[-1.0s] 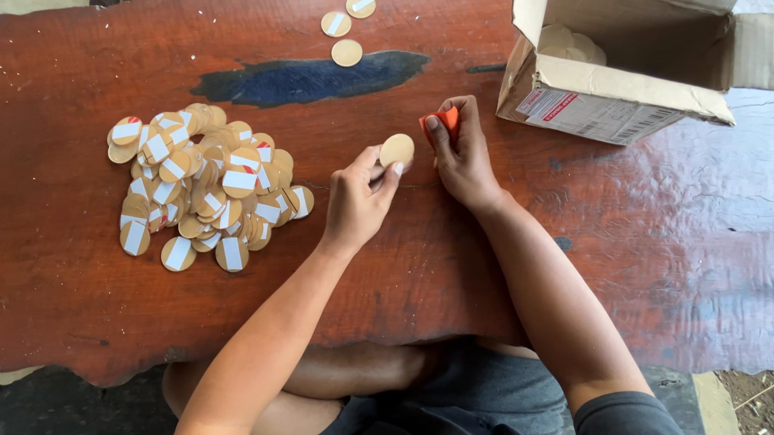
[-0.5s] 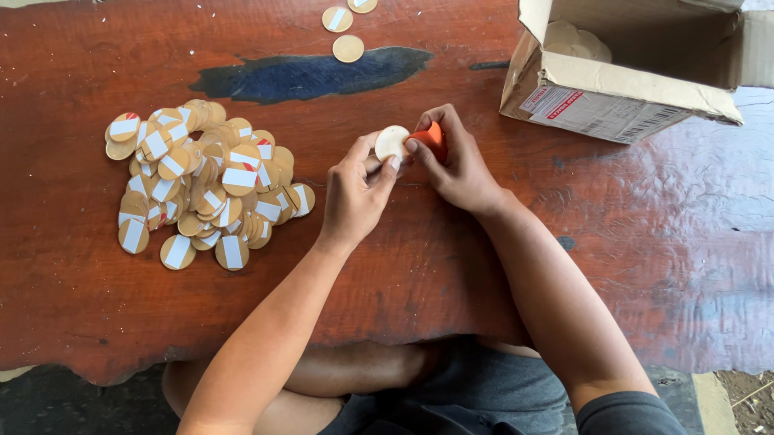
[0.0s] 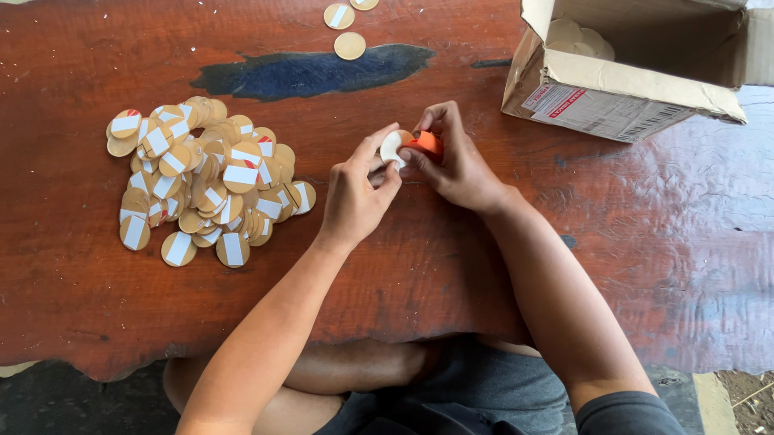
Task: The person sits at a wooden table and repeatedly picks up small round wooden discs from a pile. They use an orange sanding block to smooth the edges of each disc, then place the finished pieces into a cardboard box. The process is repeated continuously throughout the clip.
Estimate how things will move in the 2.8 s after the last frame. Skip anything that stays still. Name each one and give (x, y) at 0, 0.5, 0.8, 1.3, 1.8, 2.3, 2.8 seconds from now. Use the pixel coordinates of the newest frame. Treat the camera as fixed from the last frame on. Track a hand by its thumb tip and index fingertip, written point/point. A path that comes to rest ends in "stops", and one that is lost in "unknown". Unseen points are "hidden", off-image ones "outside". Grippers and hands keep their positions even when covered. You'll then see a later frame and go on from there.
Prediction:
orange sanding block: (426, 144) (427, 149) (425, 148) (434, 146) (429, 145) (435, 131) (428, 150)
left hand: (395, 164)/(396, 121) (400, 172)/(409, 131) (399, 172)/(408, 131) (395, 170)/(399, 132) (398, 169)/(403, 132) (398, 169)/(402, 133) (394, 160)/(395, 136)
right hand: (405, 152)/(424, 128) (409, 162)/(430, 128) (412, 161)/(428, 129) (418, 158)/(438, 128) (414, 156)/(433, 128) (424, 138)/(434, 120) (411, 161)/(417, 147)

